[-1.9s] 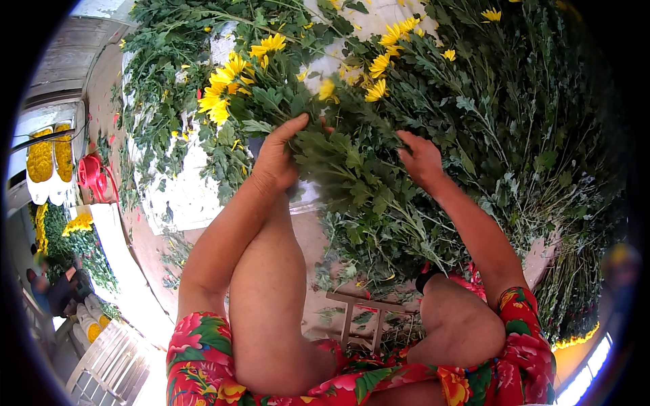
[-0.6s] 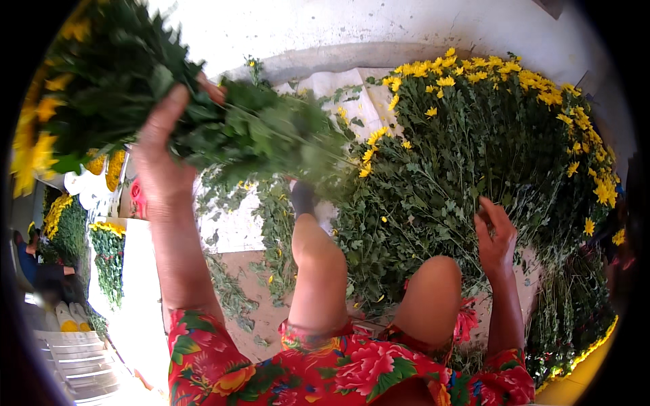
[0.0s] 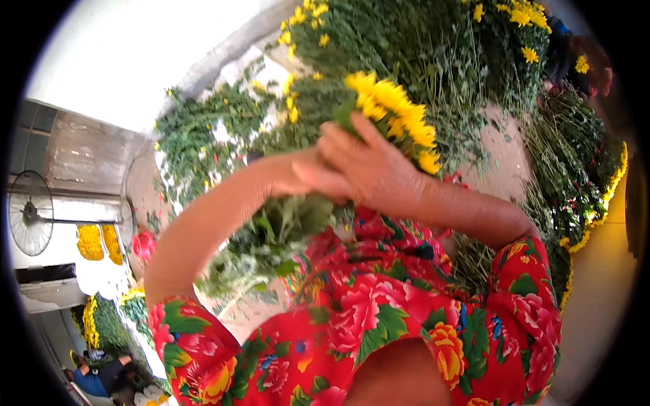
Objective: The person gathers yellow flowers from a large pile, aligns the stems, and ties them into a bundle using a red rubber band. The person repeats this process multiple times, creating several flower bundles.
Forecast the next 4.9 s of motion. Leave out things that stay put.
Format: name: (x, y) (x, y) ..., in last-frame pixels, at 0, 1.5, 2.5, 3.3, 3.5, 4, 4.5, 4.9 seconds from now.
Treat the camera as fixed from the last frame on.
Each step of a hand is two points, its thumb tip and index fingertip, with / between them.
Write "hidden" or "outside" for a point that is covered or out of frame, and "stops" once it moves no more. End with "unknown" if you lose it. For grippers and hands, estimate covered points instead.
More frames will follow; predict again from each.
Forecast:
bunch of yellow chrysanthemums: (325, 188) (350, 176) (352, 173) (358, 161) (330, 150) (313, 150) (312, 156) (315, 160)
red plastic tie strip: hidden hidden hidden (372, 205) (367, 193) (362, 182) (376, 184) (381, 187)
left hand: (350, 200)/(361, 182) (336, 207)/(326, 174) (334, 195)/(330, 180) (344, 199)/(342, 177) (330, 192)/(331, 172) (315, 183)/(316, 170) (314, 188)/(311, 174) (318, 194)/(314, 178)
right hand: (340, 177)/(302, 157) (374, 167)/(366, 161) (422, 240)/(418, 227) (378, 194)/(377, 187) (385, 196)/(381, 185) (398, 195)/(401, 188) (413, 197)/(411, 184) (441, 200)/(439, 191)

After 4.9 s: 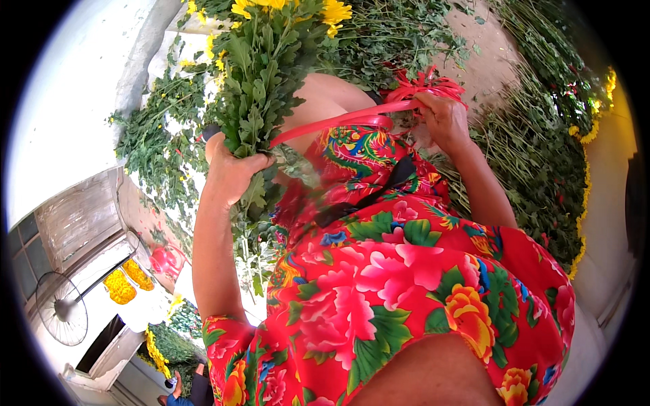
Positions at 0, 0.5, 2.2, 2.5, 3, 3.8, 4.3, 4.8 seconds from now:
bunch of yellow chrysanthemums: (249, 122) (214, 130) (171, 163) (190, 157) (242, 139) (276, 160) (286, 175) (289, 176)
red plastic tie strip: (340, 119) (306, 115) (260, 140) (254, 154) (330, 109) (260, 143) (287, 142) hidden
left hand: (267, 158)/(258, 141) (238, 163)/(235, 150) (201, 183)/(198, 167) (218, 176)/(212, 160) (260, 180)/(251, 155) (301, 153)/(288, 147) (266, 137)/(273, 148) (282, 135)/(286, 128)
right hand: (422, 109)/(416, 99) (448, 129)/(448, 127) (308, 110)/(301, 99) (275, 164)/(268, 151) (286, 142)/(279, 135) (272, 141)/(277, 139) (279, 130)/(283, 127) (259, 125)/(264, 125)

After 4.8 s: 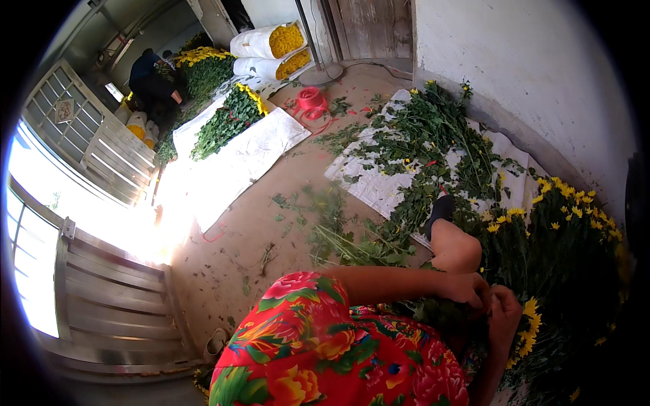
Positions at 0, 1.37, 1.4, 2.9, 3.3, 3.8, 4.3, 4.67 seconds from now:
bunch of yellow chrysanthemums: (447, 308) (457, 311) (458, 311) (461, 312) (460, 310) (466, 306) (458, 301) (462, 310)
left hand: (480, 306)/(481, 307) (467, 302)/(469, 298) (467, 301)/(470, 299) (469, 307)/(472, 304) (472, 299)/(470, 298) (466, 304)/(471, 302) (467, 302)/(471, 299) (470, 299)/(474, 294)
right hand: (495, 296)/(492, 298) (480, 311)/(482, 301) (479, 311)/(481, 300) (481, 312)/(486, 302) (476, 314)/(480, 310) (483, 305)/(485, 299) (474, 305)/(472, 300) (473, 305)/(472, 299)

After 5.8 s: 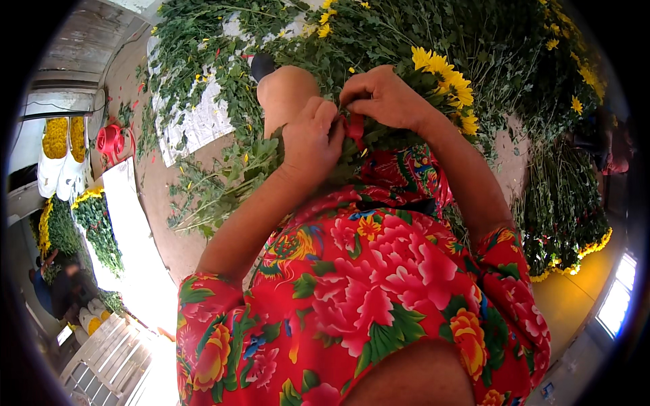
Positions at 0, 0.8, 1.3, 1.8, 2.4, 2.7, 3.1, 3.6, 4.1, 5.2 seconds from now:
bunch of yellow chrysanthemums: (345, 137) (345, 136) (327, 140) (277, 99) (199, 96) (223, 81) (234, 53) stops
red plastic tie strip: (354, 128) (353, 129) (353, 114) (301, 91) (192, 107) (203, 100) (220, 89) stops
bunch of yellow chrysanthemums: hidden hidden hidden hidden (386, 73) (386, 73) (364, 77) (335, 84) (262, 89) (322, 84)
left hand: (340, 119)/(332, 120) (340, 123)/(333, 119) (368, 186)/(362, 174) (300, 155)/(288, 102) (208, 127)/(190, 120) (227, 109)/(210, 97) (341, 43)/(342, 49) (331, 42)/(341, 46) (269, 32)/(276, 34) (310, 35)/(321, 38)
right hand: (354, 111)/(344, 104) (357, 116)/(346, 111) (360, 100)/(355, 98) (403, 73)/(405, 47) (425, 90)/(429, 85) (413, 58)/(418, 41) (395, 70)/(394, 56) (398, 58)/(405, 48) (416, 72)/(417, 62) (378, 65)/(375, 57)

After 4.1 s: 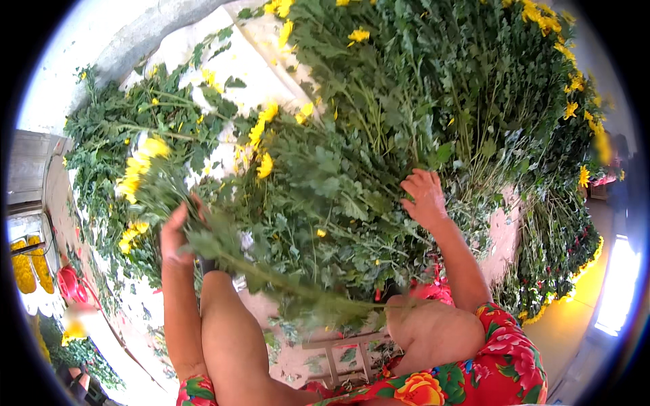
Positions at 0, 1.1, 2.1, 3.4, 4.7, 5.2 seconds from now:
bunch of yellow chrysanthemums: (208, 233) (278, 201) (282, 202) (285, 196) (269, 202) (269, 208)
left hand: (184, 202)/(197, 196) (247, 191)/(264, 186) (256, 189)/(273, 186) (254, 187)/(278, 178) (221, 176)/(258, 175) (235, 188)/(262, 186)
right hand: (406, 198)/(406, 183) (358, 227)/(352, 214) (323, 215)/(320, 187) (300, 221)/(292, 205) (344, 210)/(336, 199) (328, 243)/(316, 234)

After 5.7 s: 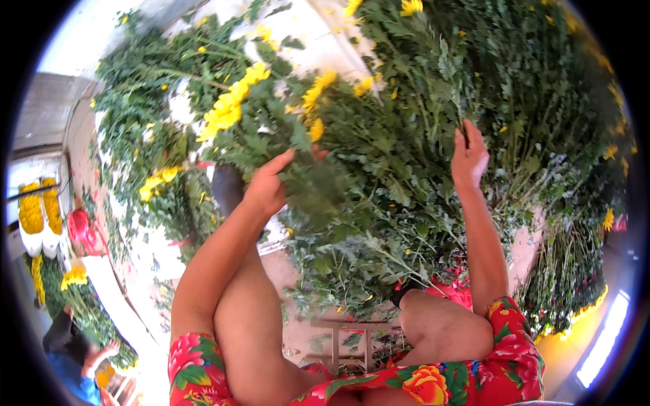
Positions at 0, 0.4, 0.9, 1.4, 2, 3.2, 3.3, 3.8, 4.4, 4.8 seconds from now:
bunch of yellow chrysanthemums: (305, 178) (299, 177) (286, 193) (292, 188) (293, 180) (294, 184) (294, 184) (295, 190) (298, 188) (305, 181)
left hand: (290, 148)/(314, 148) (281, 145)/(305, 142) (264, 157)/(281, 154) (270, 156)/(290, 151) (272, 157)/(292, 156) (258, 143)/(298, 145) (259, 144)/(298, 146) (282, 160)/(293, 160) (283, 159)/(295, 161) (295, 154)/(309, 152)
right hand: (458, 134)/(462, 120) (380, 214)/(367, 190) (392, 180)/(394, 173) (398, 161)/(399, 148) (353, 205)/(346, 186) (359, 181)/(346, 164) (355, 184)/(341, 166) (369, 174)/(370, 164) (418, 142)/(420, 130) (382, 152)/(374, 127)

